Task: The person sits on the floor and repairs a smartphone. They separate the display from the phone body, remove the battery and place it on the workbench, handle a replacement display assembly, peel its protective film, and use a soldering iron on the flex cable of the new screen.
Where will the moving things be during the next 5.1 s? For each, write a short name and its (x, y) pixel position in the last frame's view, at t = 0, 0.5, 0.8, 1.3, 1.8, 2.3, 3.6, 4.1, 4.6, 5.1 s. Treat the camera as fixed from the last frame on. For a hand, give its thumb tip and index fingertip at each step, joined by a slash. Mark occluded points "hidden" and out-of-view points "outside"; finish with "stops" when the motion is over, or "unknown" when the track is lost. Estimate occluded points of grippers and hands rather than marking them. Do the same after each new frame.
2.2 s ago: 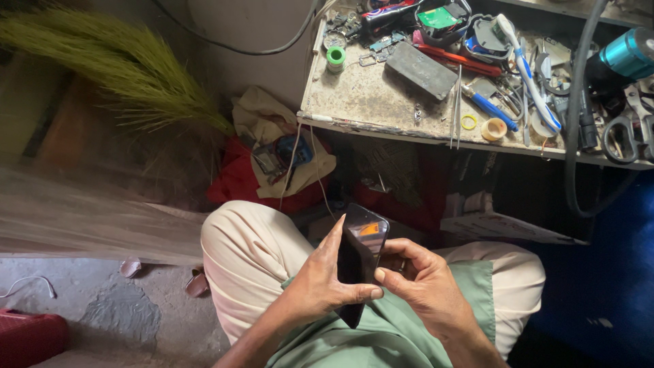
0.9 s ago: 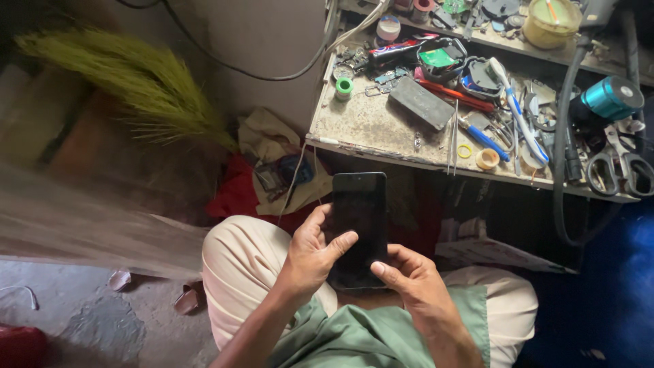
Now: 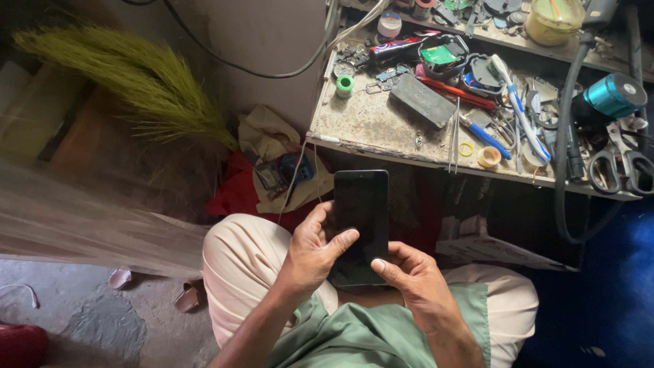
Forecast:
left hand: (355, 232)/(353, 204) (355, 231)/(353, 204) (343, 225)/(348, 211) (340, 220)/(343, 212) (343, 217)/(348, 213) (348, 237)/(352, 232) (350, 236)/(354, 232) (350, 239)/(354, 226) (353, 236)/(352, 212) (315, 232)/(359, 224)
right hand: (378, 264)/(371, 251) (379, 263)/(371, 249) (380, 264)/(373, 251) (379, 269)/(370, 258) (378, 274)/(367, 262) (383, 273)/(371, 259) (387, 269)/(376, 257) (385, 274)/(379, 258) (384, 269)/(382, 253) (357, 287)/(366, 259)

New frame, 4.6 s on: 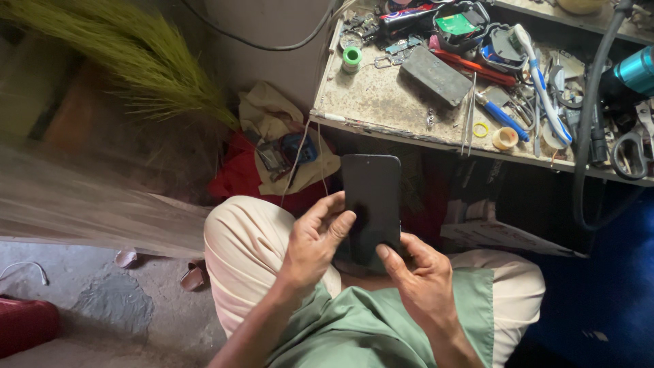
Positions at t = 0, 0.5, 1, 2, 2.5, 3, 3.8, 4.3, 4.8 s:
phone display panel with orange flex cable: (372, 212) hidden hidden (396, 239) (388, 238) (397, 257) (376, 253) (378, 251) hidden
open smartphone body: hidden (336, 223) (346, 238) hidden hidden hidden (387, 245) (385, 246) (368, 241)
yellow-edged phone battery: hidden (339, 233) (344, 251) hidden hidden hidden hidden hidden (376, 253)
left hand: (351, 217)/(351, 194) (313, 213)/(357, 205) (318, 226)/(369, 238) (404, 282)/(371, 206) (392, 283)/(367, 204) (399, 309)/(388, 220) (393, 295)/(390, 218) (399, 290)/(398, 221) (365, 261)/(390, 225)
right hand: (381, 250)/(380, 234) (355, 267)/(363, 240) (371, 221)/(371, 211) (409, 237)/(391, 216) (399, 237)/(386, 213) (422, 251)/(398, 225) (394, 241)/(395, 234) (397, 240)/(399, 235) (400, 238)/(401, 225)

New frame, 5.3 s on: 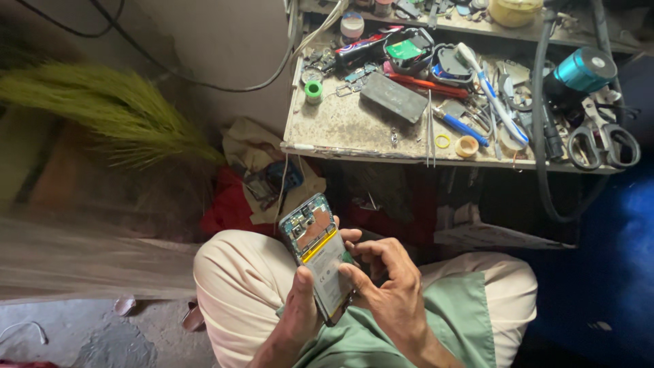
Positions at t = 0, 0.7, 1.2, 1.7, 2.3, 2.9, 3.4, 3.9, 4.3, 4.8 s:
open smartphone body: (320, 259) (314, 219) (321, 225) (317, 217) (321, 235) (348, 237) (347, 238) (342, 250) stops
yellow-edged phone battery: (329, 275) (337, 250) (508, 89) (498, 80) (506, 101) stops
left hand: (297, 271)/(331, 222) (311, 238)/(323, 210) (279, 204)/(344, 193) (281, 202)/(334, 186) (296, 237)/(341, 213) (330, 252)/(363, 220) (340, 260)/(355, 215) (334, 277)/(353, 229) (334, 279)/(350, 220) (333, 282)/(355, 221)
right hand: (343, 269)/(357, 252) (357, 243)/(363, 242) (513, 91)/(530, 77) (484, 96)/(500, 86) (378, 201)/(384, 192) (354, 237)/(360, 212) (356, 238)/(361, 215) (351, 251)/(358, 231) stops

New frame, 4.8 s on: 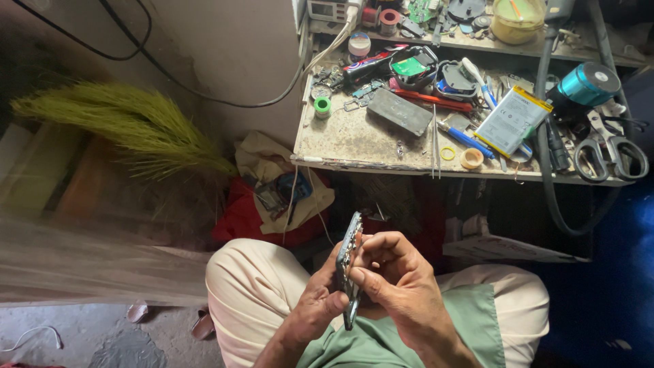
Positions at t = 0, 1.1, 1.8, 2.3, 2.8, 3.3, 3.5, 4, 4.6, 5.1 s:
phone display panel with orange flex cable: hidden hidden hidden hidden hidden (311, 244) (319, 244) (323, 231) (333, 147) (368, 160)
open smartphone body: (350, 270) (350, 275) (344, 275) (337, 253) (337, 253) (340, 251) (348, 242) (509, 100) (512, 91) (512, 91)
yellow-edged phone battery: (513, 121) (513, 121) (513, 121) (513, 121) (513, 121) (513, 121) (513, 121) (513, 121) (456, 76) (506, 132)
left hand: (343, 301)/(364, 240) (344, 310)/(363, 243) (320, 286)/(361, 245) (325, 267)/(340, 213) (326, 268)/(334, 214) (311, 258)/(335, 226) (321, 251)/(341, 246) (311, 215)/(337, 199) (333, 135)/(351, 129) (327, 154)/(327, 129)
right hand: (358, 274)/(364, 249) (358, 280)/(366, 260) (355, 281)/(359, 262) (343, 329)/(349, 280) (348, 327)/(347, 280) (347, 320)/(355, 264) (346, 309)/(367, 254) (476, 161)/(511, 144) (441, 101)/(470, 80) (406, 187)/(404, 176)

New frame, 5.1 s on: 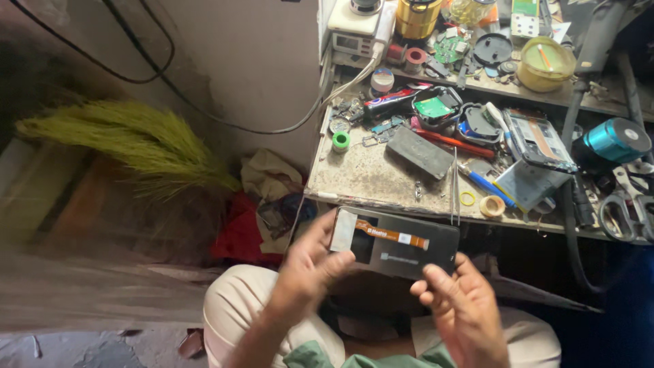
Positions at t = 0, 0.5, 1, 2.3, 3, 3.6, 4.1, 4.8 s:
phone display panel with orange flex cable: (394, 245) outside outside outside (367, 234) (357, 179) (358, 178) (341, 164)
left hand: (350, 250)/(349, 210) outside/(358, 348) outside (323, 364)/(343, 365) (315, 238)/(327, 239) (315, 178)/(326, 181) (317, 179)/(327, 182) (304, 175)/(313, 178)
right hand: (436, 276)/(433, 259) (395, 362)/(390, 339) outside outside (425, 248)/(427, 228) (402, 192)/(404, 180) (402, 190)/(403, 178) (401, 186)/(404, 174)

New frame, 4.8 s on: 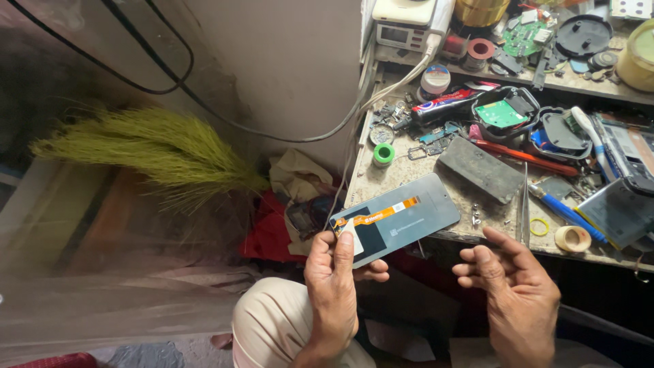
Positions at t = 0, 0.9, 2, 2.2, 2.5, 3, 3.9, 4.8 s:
phone display panel with orange flex cable: (395, 220) (392, 210) (390, 209) (397, 208) (399, 205) (399, 203) (399, 228) (374, 209)
metal tweezers: (523, 205) (523, 205) (523, 205) (523, 205) (523, 205) (528, 207) (579, 192) (448, 127)
left hand: (344, 235)/(355, 236) (340, 224)/(352, 227) (339, 219)/(350, 225) (346, 216)/(356, 222) (348, 215)/(357, 221) (347, 210)/(358, 215) (347, 236)/(350, 234) (339, 137)/(335, 104)
right hand: (482, 253)/(484, 230) (513, 210)/(531, 195) (474, 195)/(499, 168) (474, 198)/(501, 172) (474, 198)/(502, 173) (513, 203)/(533, 188) (594, 213)/(575, 217) (381, 124)/(385, 112)

